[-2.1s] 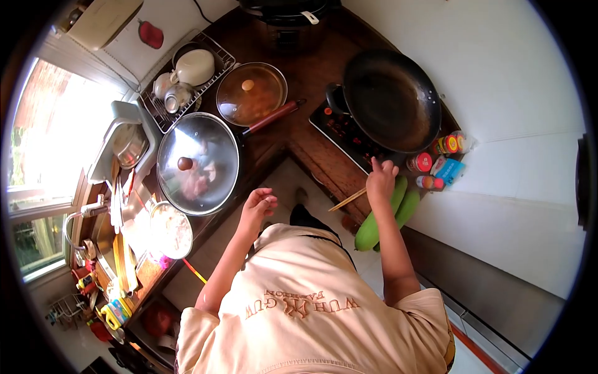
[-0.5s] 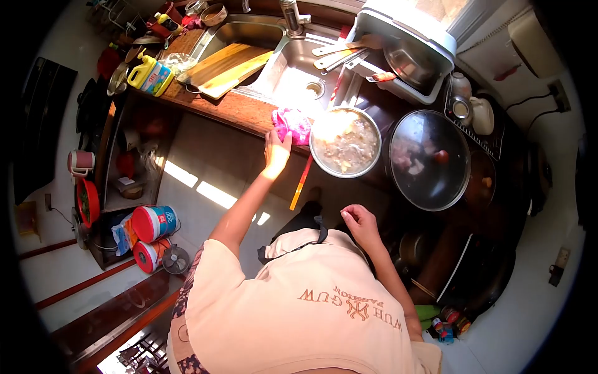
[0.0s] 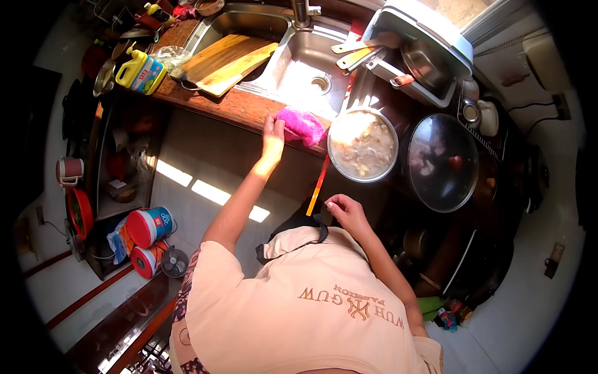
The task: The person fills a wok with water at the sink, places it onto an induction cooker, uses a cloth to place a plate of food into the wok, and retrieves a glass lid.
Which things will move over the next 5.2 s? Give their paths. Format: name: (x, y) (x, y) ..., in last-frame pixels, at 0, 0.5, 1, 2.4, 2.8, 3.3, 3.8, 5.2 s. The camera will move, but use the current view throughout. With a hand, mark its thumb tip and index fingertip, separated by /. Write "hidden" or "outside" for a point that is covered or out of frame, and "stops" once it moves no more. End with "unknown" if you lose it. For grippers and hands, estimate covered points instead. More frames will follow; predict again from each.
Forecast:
pink cloth: (301, 126) (283, 185) (336, 211) (368, 207) (357, 197) (353, 184) stops
left hand: (281, 121)/(283, 116) (264, 167)/(270, 156) (324, 200)/(326, 188) (346, 198)/(346, 199) (336, 187)/(332, 186) (325, 154)/(331, 157) (330, 159)/(334, 158) (336, 152)/(336, 155)
right hand: (330, 205)/(329, 204) (315, 176)/(303, 180) (366, 205)/(361, 203) (403, 198)/(401, 199) (396, 185)/(395, 188) (396, 172)/(391, 174) (389, 171)/(385, 172) (385, 167)/(385, 169)

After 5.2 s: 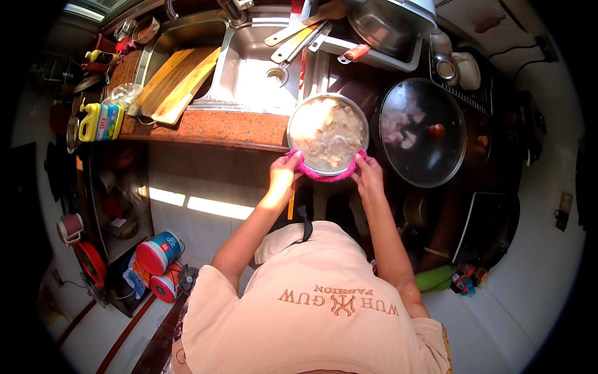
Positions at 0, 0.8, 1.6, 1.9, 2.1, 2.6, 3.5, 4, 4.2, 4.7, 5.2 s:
pink cloth: (326, 177) (326, 181) (364, 246) (400, 258) (426, 263) (472, 271) (493, 253) (489, 244) (485, 240) stops
round metal plate of food: (328, 134) (328, 139) (379, 195) (426, 213) (452, 225) (493, 246) (507, 241) (504, 233) (501, 230) stops
left hand: (298, 152)/(300, 155) (298, 159)/(295, 157) (338, 218)/(332, 213) (393, 231)/(387, 225) (429, 237)/(423, 230) (483, 249)/(480, 244) (506, 235)/(503, 231) (500, 226)/(499, 222) (497, 223)/(496, 219) stops
right hand: (357, 154)/(358, 154) (354, 163)/(363, 164) (400, 226)/(408, 227) (433, 249)/(438, 252) (452, 258)/(455, 260) (484, 273)/(484, 277) (497, 263)/(496, 266) (496, 254)/(495, 257) (492, 251)/(492, 254) (492, 247)/(492, 250) (490, 250)/(488, 251)

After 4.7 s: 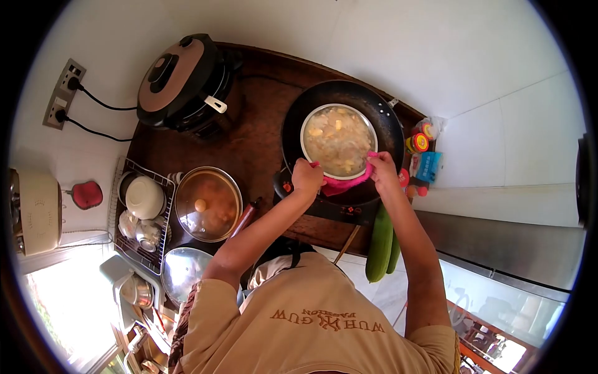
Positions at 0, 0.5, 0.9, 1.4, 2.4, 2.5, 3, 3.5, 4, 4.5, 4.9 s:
pink cloth: (343, 184) (345, 184) (346, 184) (349, 192) (361, 209) (361, 208) (329, 241) (263, 313) (212, 359) (211, 353) (209, 348)
left hand: (318, 167)/(314, 166) (321, 168)/(320, 165) (322, 173)/(313, 165) (332, 189)/(332, 181) (349, 213)/(344, 203) (340, 208)/(337, 198) (318, 235)/(324, 219) (232, 329)/(240, 315) outside/(197, 366) (172, 370)/(167, 362) (177, 358)/(173, 351)
right hand: (368, 157)/(375, 155) (373, 157)/(376, 158) (376, 171)/(382, 171) (377, 188)/(380, 190) (372, 226)/(374, 213) (372, 228)/(373, 216) (340, 277)/(332, 272) (288, 345)/(278, 345) outside outside (177, 371)/(175, 367)

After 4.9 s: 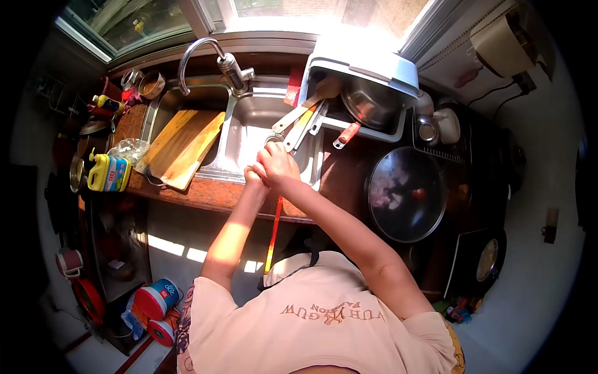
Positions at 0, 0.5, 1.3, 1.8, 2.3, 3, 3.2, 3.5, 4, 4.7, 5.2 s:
pink cloth: (326, 214) (315, 205) (327, 205) (327, 205) (327, 205) (327, 205) (327, 205) (327, 205) (327, 205) (312, 201) (295, 234)
left hand: (253, 152)/(267, 146) (310, 193)/(318, 193) (412, 227)/(421, 213) (423, 245)/(433, 237) (410, 250)/(416, 242) (409, 244)/(414, 236) (405, 241)/(410, 233) (369, 233)/(372, 224) (313, 238)/(309, 219) (290, 305)/(280, 300) (254, 333)/(245, 330)
right hand: (257, 164)/(264, 160) (331, 195)/(337, 194) (426, 258)/(428, 257) (494, 266)/(495, 265) (498, 242)/(498, 236) (509, 253)/(511, 248) (471, 259)/(472, 255) (419, 252)/(424, 243) (347, 242)/(343, 232) (311, 213)/(312, 206) (294, 259)/(287, 256)

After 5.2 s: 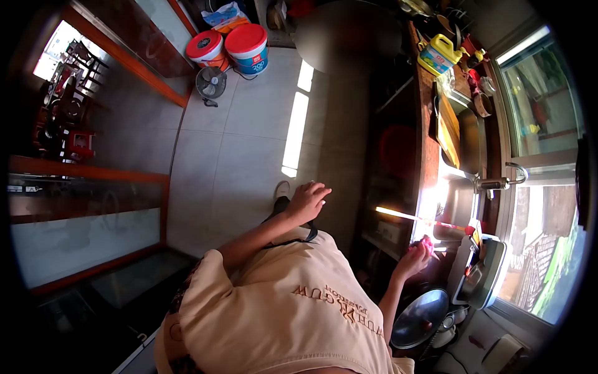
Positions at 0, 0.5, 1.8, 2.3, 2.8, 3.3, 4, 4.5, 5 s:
pink cloth: (425, 244) (420, 257) stops
glass lid with metal knob: hidden hidden outside outside outside outside (184, 60) (177, 207) (253, 326)
left hand: (323, 201)/(329, 190) (239, 148)/(239, 137) (204, 79)/(204, 82) (213, 65)/(212, 69) (231, 51)/(228, 54) (240, 63)/(238, 69) (323, 128)/(325, 133) (318, 168)/(318, 173) (343, 239)/(342, 241)
right hand: (416, 247)/(423, 242) (359, 156)/(360, 146) outside outside outside outside (168, 62)/(170, 60) (163, 215)/(159, 214) (249, 343)/(243, 344)

